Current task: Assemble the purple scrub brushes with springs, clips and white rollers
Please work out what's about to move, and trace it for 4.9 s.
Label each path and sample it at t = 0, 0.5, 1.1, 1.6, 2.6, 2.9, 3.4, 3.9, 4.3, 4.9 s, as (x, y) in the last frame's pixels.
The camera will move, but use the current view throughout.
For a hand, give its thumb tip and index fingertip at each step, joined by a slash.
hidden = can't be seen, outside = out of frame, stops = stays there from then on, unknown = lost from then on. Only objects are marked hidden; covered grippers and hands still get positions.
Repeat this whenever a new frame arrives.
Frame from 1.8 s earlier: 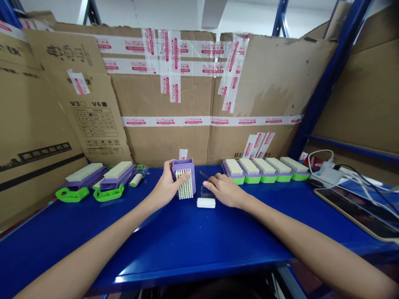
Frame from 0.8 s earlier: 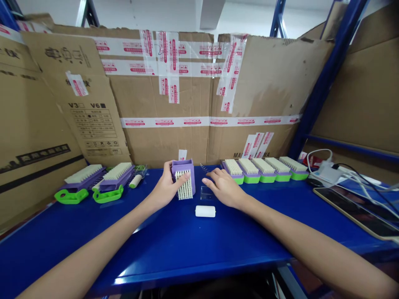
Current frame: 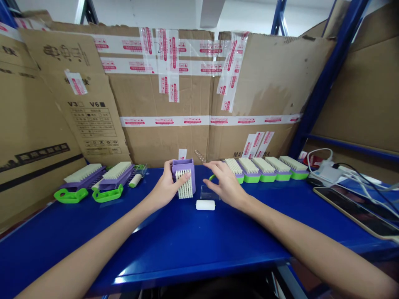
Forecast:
green clip with metal spring: (211, 177) (209, 175) (209, 175) (208, 176) (205, 162) (204, 123) (207, 116) (204, 118) (198, 121) (198, 123)
left hand: (188, 172)/(180, 163) (189, 173)/(180, 163) (188, 173)/(179, 157) (189, 174)/(180, 157) (189, 174)/(180, 157) (188, 173)/(180, 157) (187, 172)/(183, 160) (184, 170)/(184, 159) (177, 167)/(177, 157) (182, 170)/(182, 160)
right hand: (206, 179)/(201, 165) (209, 176)/(199, 165) (204, 180)/(199, 171) (205, 177)/(202, 175) (200, 167)/(198, 160) (195, 130)/(195, 125) (194, 125)/(198, 120) (190, 127)/(197, 123) (188, 130)/(186, 124) (189, 132)/(184, 125)

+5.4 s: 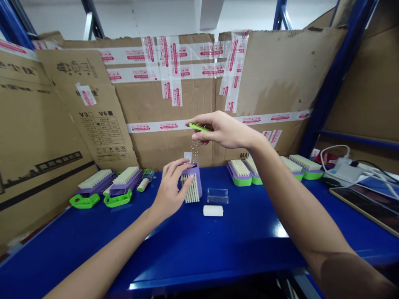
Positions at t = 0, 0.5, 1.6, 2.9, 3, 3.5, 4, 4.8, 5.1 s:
green clip with metal spring: (199, 128) (196, 132) (194, 139) (191, 141) (187, 143) (187, 139) (187, 141) (184, 144) (186, 149)
left hand: (191, 176)/(194, 168) (192, 176)/(192, 167) (191, 176)/(191, 164) (192, 176)/(193, 160) (192, 176)/(193, 160) (191, 175)/(190, 158) (191, 175)/(190, 160) (191, 176)/(190, 160) (191, 176)/(190, 163)
right hand: (192, 138)/(187, 134) (190, 142)/(188, 141) (190, 149)/(182, 141) (189, 151)/(183, 147) (188, 150)/(182, 145) (188, 146)/(183, 143) (187, 146)/(181, 143) (187, 146)/(180, 145) (188, 151)/(182, 152)

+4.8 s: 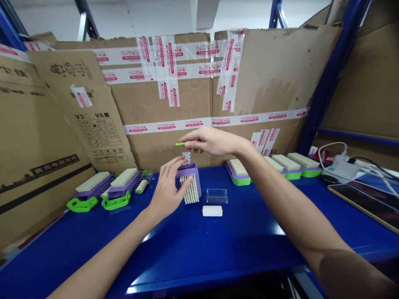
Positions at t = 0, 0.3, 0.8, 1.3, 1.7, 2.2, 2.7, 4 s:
green clip with metal spring: (182, 145) (184, 150) (186, 154) (184, 157) (181, 156) (181, 158) (182, 162) (182, 163)
left hand: (190, 176)/(188, 161) (190, 177)/(188, 164) (190, 176)/(189, 166) (183, 169)/(183, 165) (183, 168)/(183, 166) (182, 167)/(182, 164) (182, 167)/(183, 164) (177, 164)/(180, 164)
right hand: (185, 146)/(177, 145) (186, 151)/(180, 153) (190, 156)/(188, 156) (190, 158)/(189, 158) (187, 159)/(185, 160) (185, 162)/(185, 160) (188, 165)/(186, 163) (189, 166)/(187, 165)

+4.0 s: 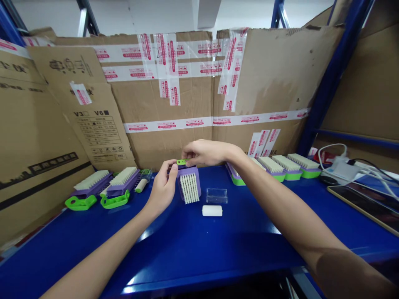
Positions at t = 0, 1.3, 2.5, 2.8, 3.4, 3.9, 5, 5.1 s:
left hand: (177, 163)/(180, 163) (182, 167)/(181, 164) (187, 169)/(185, 167) stops

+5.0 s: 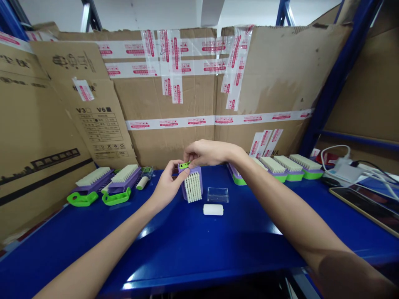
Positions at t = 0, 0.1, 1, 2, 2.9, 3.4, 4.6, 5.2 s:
green clip with metal spring: (184, 165) (184, 165) (185, 165) hidden hidden hidden (192, 168) hidden
left hand: (189, 169)/(185, 164) (189, 169)/(185, 164) (184, 167)/(185, 164) (187, 168)/(188, 173) (186, 168)/(182, 180) (185, 168)/(184, 181) (198, 187)/(190, 167) (197, 183)/(191, 175)
right hand: (192, 167)/(188, 164) (192, 167)/(188, 164) (193, 164)/(189, 163) (200, 160)/(195, 171) (195, 163)/(189, 168) (191, 164)/(187, 170) (207, 183)/(202, 172) (206, 183)/(201, 170)

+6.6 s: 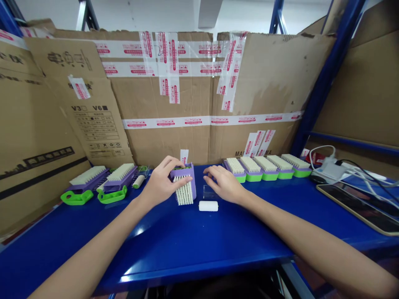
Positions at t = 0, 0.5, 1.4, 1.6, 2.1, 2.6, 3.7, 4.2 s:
purple scrub brush body with white bristles: (184, 184) (185, 182) (186, 180) (186, 179) (188, 177) stops
green clip with metal spring: (183, 168) (185, 166) (185, 164) (186, 163) (188, 161) stops
left hand: (190, 176)/(185, 168) (189, 175)/(178, 161) (196, 182)/(180, 160) (195, 182)/(182, 167) (197, 191)/(185, 169) (190, 173)/(179, 161) stops
right hand: (204, 178)/(204, 176) (200, 192)/(201, 188) (207, 192)/(206, 182) (207, 192)/(206, 183) (208, 193)/(206, 184) (207, 193)/(205, 184) (193, 214)/(203, 204) (202, 213)/(198, 207)

